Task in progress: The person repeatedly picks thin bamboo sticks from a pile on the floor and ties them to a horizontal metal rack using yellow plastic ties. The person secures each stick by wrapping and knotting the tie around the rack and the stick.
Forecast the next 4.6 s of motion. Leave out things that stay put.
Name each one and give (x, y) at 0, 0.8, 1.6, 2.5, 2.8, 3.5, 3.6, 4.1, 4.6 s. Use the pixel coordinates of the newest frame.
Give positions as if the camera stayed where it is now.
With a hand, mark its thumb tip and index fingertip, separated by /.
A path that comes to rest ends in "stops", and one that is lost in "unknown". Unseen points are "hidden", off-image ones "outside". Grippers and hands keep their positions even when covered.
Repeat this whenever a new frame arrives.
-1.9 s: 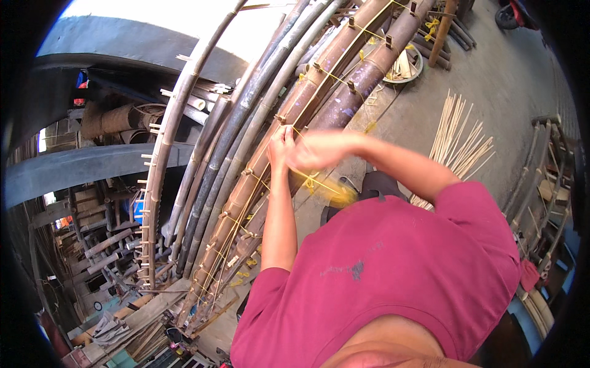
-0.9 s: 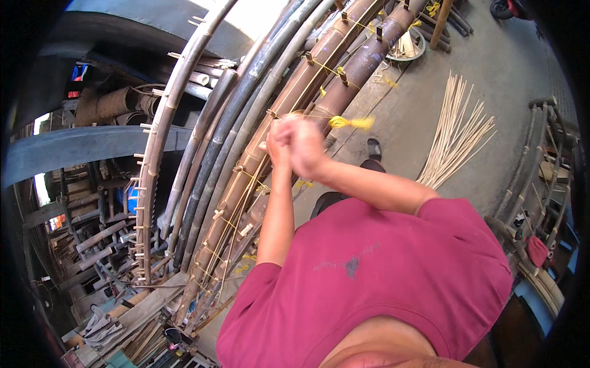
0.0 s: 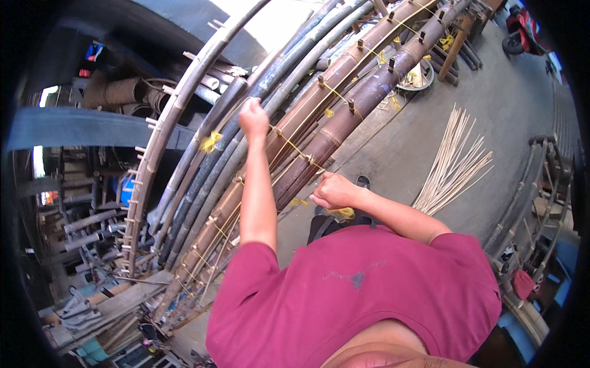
yellow twine with bundled ends: hidden hidden (232, 189) (251, 192) (254, 188) stops
yellow twine with bundled ends: (222, 230) (222, 230) (222, 230) (222, 230) (222, 230) (201, 234) (228, 237) (225, 229) (224, 232)
left hand: (261, 102)/(265, 102) (231, 224)/(229, 224) (256, 184)/(256, 181) (233, 150)/(231, 148) (215, 207)/(214, 203) (227, 215)/(230, 212) (228, 215)/(231, 213) (209, 187)/(210, 184) (214, 246)/(209, 239)
right hand: (313, 196)/(325, 196) (310, 176)/(322, 174) (210, 187)/(216, 193) (275, 233)/(283, 229) (254, 253)/(254, 253) (203, 241)/(214, 241) (235, 264)/(247, 261) (247, 260)/(253, 256) (199, 261)/(198, 264)

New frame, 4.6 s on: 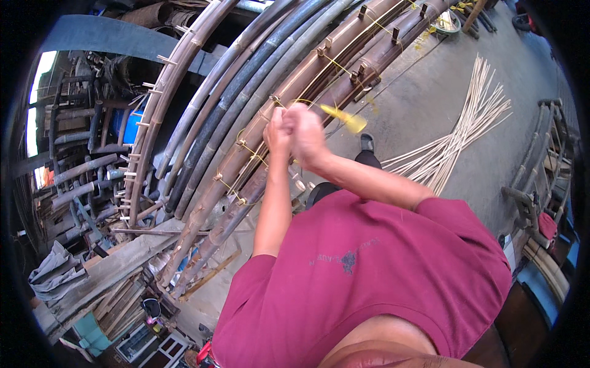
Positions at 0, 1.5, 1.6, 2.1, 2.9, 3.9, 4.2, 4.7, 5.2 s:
yellow twine with bundled ends: (304, 106) (287, 118) (287, 118) (287, 118) (287, 118) (287, 118) (287, 118) hidden hidden
yellow twine with bundled ends: (254, 154) (255, 156) (256, 157) (239, 147) (257, 159) (257, 159) (257, 159) hidden hidden
yellow twine with bundled ends: (230, 189) (230, 189) (230, 189) (230, 189) (230, 191) (230, 195) (232, 191) (263, 167) hidden
left hand: (292, 116)/(282, 110) (263, 160)/(256, 154) (264, 159)/(256, 152) (253, 153)/(254, 151) (217, 177)/(220, 174) (196, 154)/(206, 152) (215, 145)/(212, 146) (228, 101)/(242, 95) (215, 15)/(221, 16)
right hand: (291, 109)/(285, 118) (278, 159)/(271, 164) (273, 155)/(266, 163) (226, 168)/(250, 176) (261, 200)/(255, 218) (258, 225)/(268, 221) (257, 227)/(267, 222) (320, 185)/(321, 180) (403, 134)/(402, 137)

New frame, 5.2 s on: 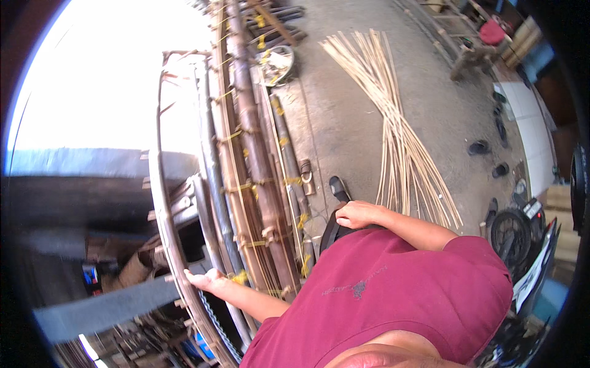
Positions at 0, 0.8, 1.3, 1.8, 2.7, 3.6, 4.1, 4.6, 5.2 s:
thin bamboo stick: hidden hidden (402, 157) (405, 32) (240, 134) (226, 63) (224, 53) stops
left hand: (179, 278)/(182, 271) (288, 127)/(284, 126) (309, 136)/(304, 138) (333, 99)/(329, 98) (239, 142)/(242, 149) (224, 27)/(221, 30) (220, 22)/(219, 25) (222, 21)/(221, 24) (228, 20)/(225, 23)
right hand: (341, 222)/(344, 220) (395, 139)/(397, 143) (404, 137)/(408, 135) (402, 21)/(404, 20) (229, 98)/(231, 104) (288, 25)/(290, 30) (274, 11)/(275, 16) (243, 15)/(245, 18) outside/(227, 1)

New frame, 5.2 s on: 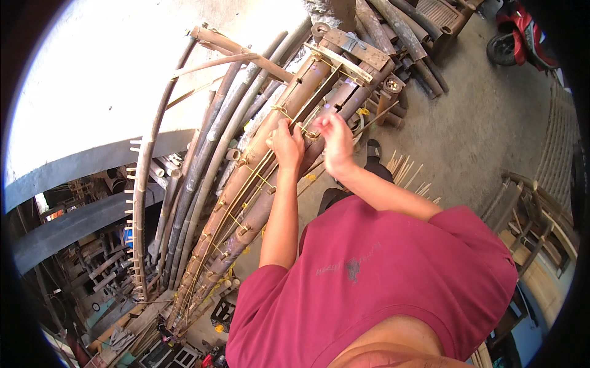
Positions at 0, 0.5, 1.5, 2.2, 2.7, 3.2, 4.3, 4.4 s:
yellow twine with bundled ends: (336, 71) (336, 71) (342, 62) (316, 62) (330, 72) stops
yellow twine with bundled ends: (297, 122) (269, 129) (291, 122) stops
yellow twine with bundled ends: (258, 177) (258, 177) (258, 177) (258, 177) (261, 177) (263, 177) (255, 184) (253, 188)
left hand: (298, 129)/(291, 124) (287, 124)/(289, 125) (334, 80)/(328, 76) (326, 78)/(325, 77) (287, 49)/(286, 53) (259, 176)/(256, 171) (230, 138)/(231, 138) (227, 142)/(228, 139)
right hand: (334, 115)/(325, 120) (261, 130)/(280, 138) (364, 73)/(358, 74) (275, 39)/(297, 53) (359, 128)/(366, 129) (289, 194)/(284, 201) (284, 211)/(291, 207) (281, 222)/(281, 218)

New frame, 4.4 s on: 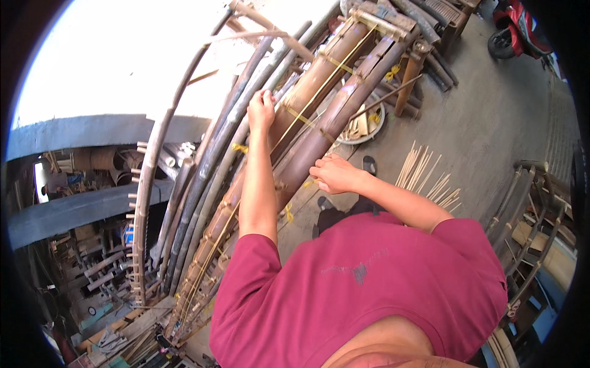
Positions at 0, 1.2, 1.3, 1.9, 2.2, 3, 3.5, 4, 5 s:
yellow twine with bundled ends: hidden (263, 181) (261, 180) (215, 254) (200, 245) (186, 289) stops
yellow twine with bundled ends: hidden hidden hidden (213, 245) (213, 245) (201, 244) (195, 244) (218, 249) (214, 247)
yellow twine with bundled ends: hidden hidden hidden (201, 266) (201, 266) (201, 266) (201, 266) (201, 266) (203, 252)
left hand: (268, 92)/(267, 93) (238, 145)/(245, 142) (228, 129)/(235, 127) (240, 204)/(237, 197) (235, 200)/(238, 195) (211, 181)/(211, 176) (219, 229)/(218, 225) (209, 229)/(215, 227) (204, 252)/(206, 245)
right hand: (321, 183)/(320, 178) (288, 215)/(298, 214) (290, 218)/(300, 213) (248, 210)/(242, 217) (210, 193)/(228, 184) (256, 257)/(250, 249) (183, 239)/(190, 239) (232, 270)/(244, 268) (184, 246)/(194, 240)

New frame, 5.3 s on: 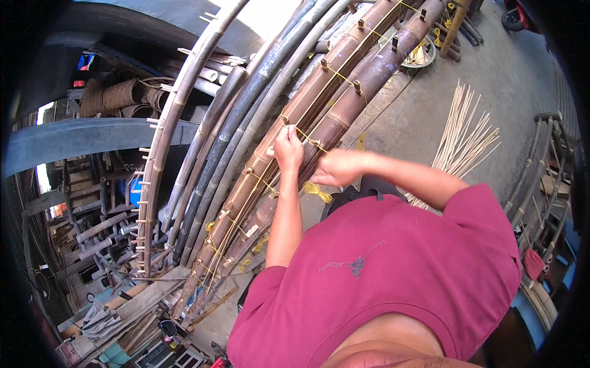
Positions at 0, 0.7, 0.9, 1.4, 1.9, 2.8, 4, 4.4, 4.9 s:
thin bamboo stick: (267, 171) (267, 171) (267, 171) (267, 171) (267, 171) (245, 205) (271, 165) stops
yellow twine with bundled ends: (235, 224) (235, 224) (235, 224) (235, 224) hidden hidden (244, 229) (223, 214) (236, 223)
left hand: (292, 128)/(295, 131) (239, 144)/(236, 141) (270, 179)/(262, 173) (262, 171)/(265, 168) (225, 139)/(235, 137) (215, 280)/(212, 280) (246, 213)/(238, 205) (234, 210)/(236, 205) (205, 185)/(212, 184)
right hand: (317, 182)/(330, 177) (302, 216)/(300, 211) (300, 182)/(292, 185) (228, 165)/(247, 162) (287, 219)/(301, 216) (221, 257)/(221, 253) (282, 222)/(277, 222) (214, 213)/(225, 202) (262, 252)/(272, 247)

